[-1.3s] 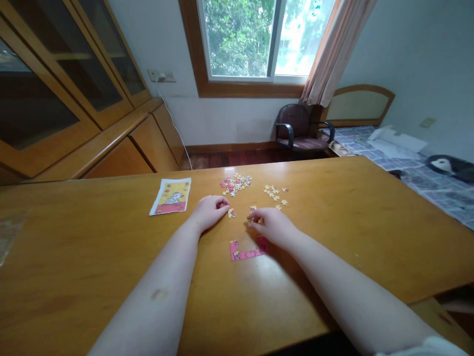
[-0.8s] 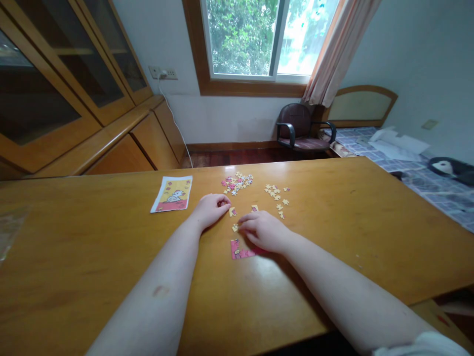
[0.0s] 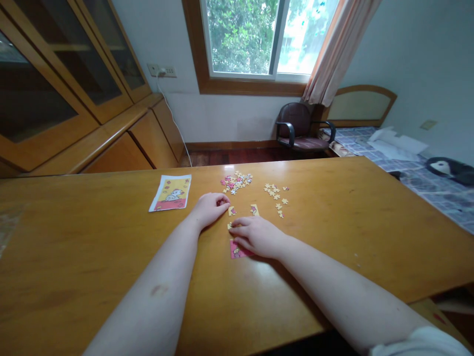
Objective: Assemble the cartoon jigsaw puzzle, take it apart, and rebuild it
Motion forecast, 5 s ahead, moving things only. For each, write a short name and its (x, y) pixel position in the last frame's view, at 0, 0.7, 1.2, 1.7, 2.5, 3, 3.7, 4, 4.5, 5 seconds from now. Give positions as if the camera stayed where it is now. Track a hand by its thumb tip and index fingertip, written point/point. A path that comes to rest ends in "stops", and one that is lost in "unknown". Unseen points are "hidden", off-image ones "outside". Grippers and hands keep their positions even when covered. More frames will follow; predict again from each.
yellow puzzle piece: (284, 202) (283, 200) (284, 200) (282, 203) (260, 229) stops
yellow puzzle piece: (277, 197) (277, 197) (277, 197) (277, 197) (277, 197) (277, 197) (277, 197) (275, 198) (271, 200) (270, 203)
right hand: (234, 240)/(229, 235) (289, 202)/(283, 199) (287, 203)/(282, 201) (284, 203)/(284, 203) (263, 232)/(260, 229) (263, 231)/(259, 229) (267, 235)/(263, 236) (270, 204)/(268, 199) (272, 199)/(269, 199) (271, 205)/(271, 204)

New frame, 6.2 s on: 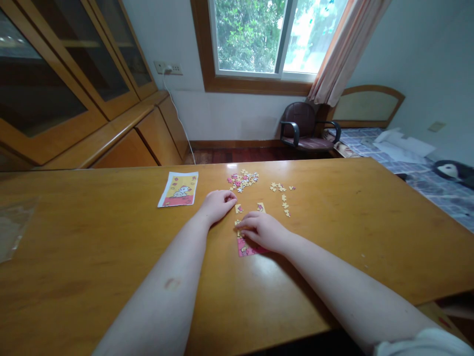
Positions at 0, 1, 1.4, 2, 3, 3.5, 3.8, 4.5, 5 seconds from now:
right hand: (243, 231)/(235, 231) (243, 244)/(239, 241) (241, 258)/(236, 244) (257, 226)/(254, 221) (296, 213)/(293, 211) (289, 213)/(286, 213) (287, 214)/(281, 214) stops

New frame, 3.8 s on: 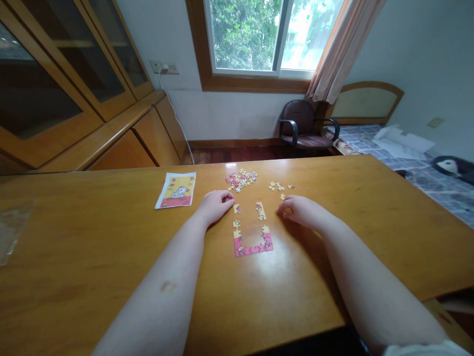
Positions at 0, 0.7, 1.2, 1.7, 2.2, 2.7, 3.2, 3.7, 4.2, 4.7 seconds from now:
right hand: (286, 214)/(280, 214) (285, 215)/(283, 216) (286, 216)/(281, 215) (290, 218)/(280, 216) (277, 218)/(282, 215) (293, 193)/(291, 193) (289, 194)/(283, 192) (282, 193)/(283, 182) (271, 195)/(271, 181) (271, 201)/(264, 194)

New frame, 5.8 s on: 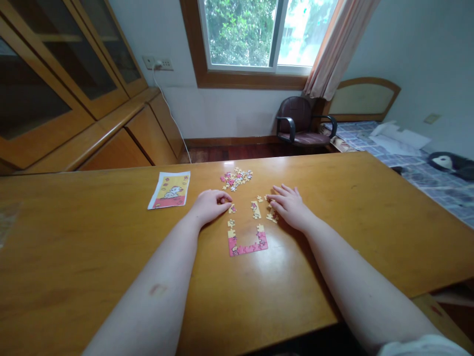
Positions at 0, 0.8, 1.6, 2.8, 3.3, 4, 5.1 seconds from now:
right hand: (272, 201)/(267, 197) (288, 198)/(283, 197) (289, 197)/(279, 191) (280, 199)/(278, 198) (280, 199)/(279, 200) (276, 198)/(274, 198) (284, 202)/(282, 201)

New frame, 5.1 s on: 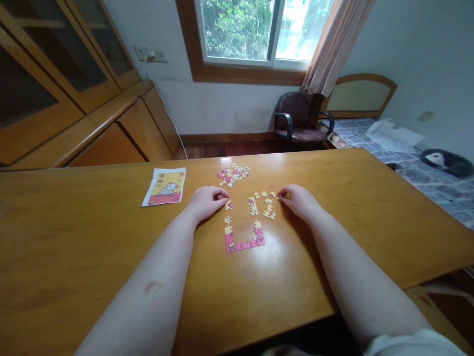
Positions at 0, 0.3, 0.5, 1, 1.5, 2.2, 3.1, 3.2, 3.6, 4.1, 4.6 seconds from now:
right hand: (281, 199)/(279, 197) (281, 199)/(279, 198) (283, 197)/(279, 197) (286, 197)/(280, 197) (284, 197)/(280, 198) (283, 198)/(279, 198) (290, 194)/(283, 195) (289, 195)/(282, 195) (288, 195)/(280, 196) (285, 202)/(278, 200) (283, 205)/(279, 205)

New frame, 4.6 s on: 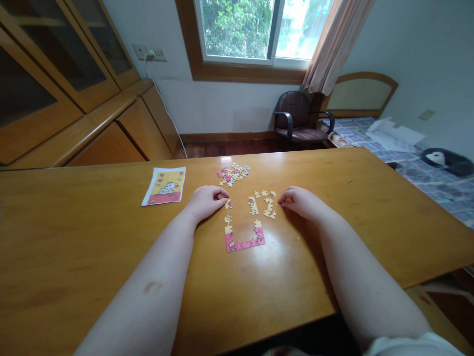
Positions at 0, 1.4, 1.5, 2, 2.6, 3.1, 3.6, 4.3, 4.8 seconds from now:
yellow puzzle piece with a red spot: (280, 203) (254, 217) (254, 217) (254, 217) (256, 220) stops
right hand: (283, 204)/(279, 205) (258, 217)/(256, 217) (258, 217)/(255, 217) (257, 217)/(254, 217) (262, 224)/(258, 226) (261, 232)/(255, 223) (261, 240)/(258, 225) (282, 199)/(279, 200) (276, 205)/(269, 206)

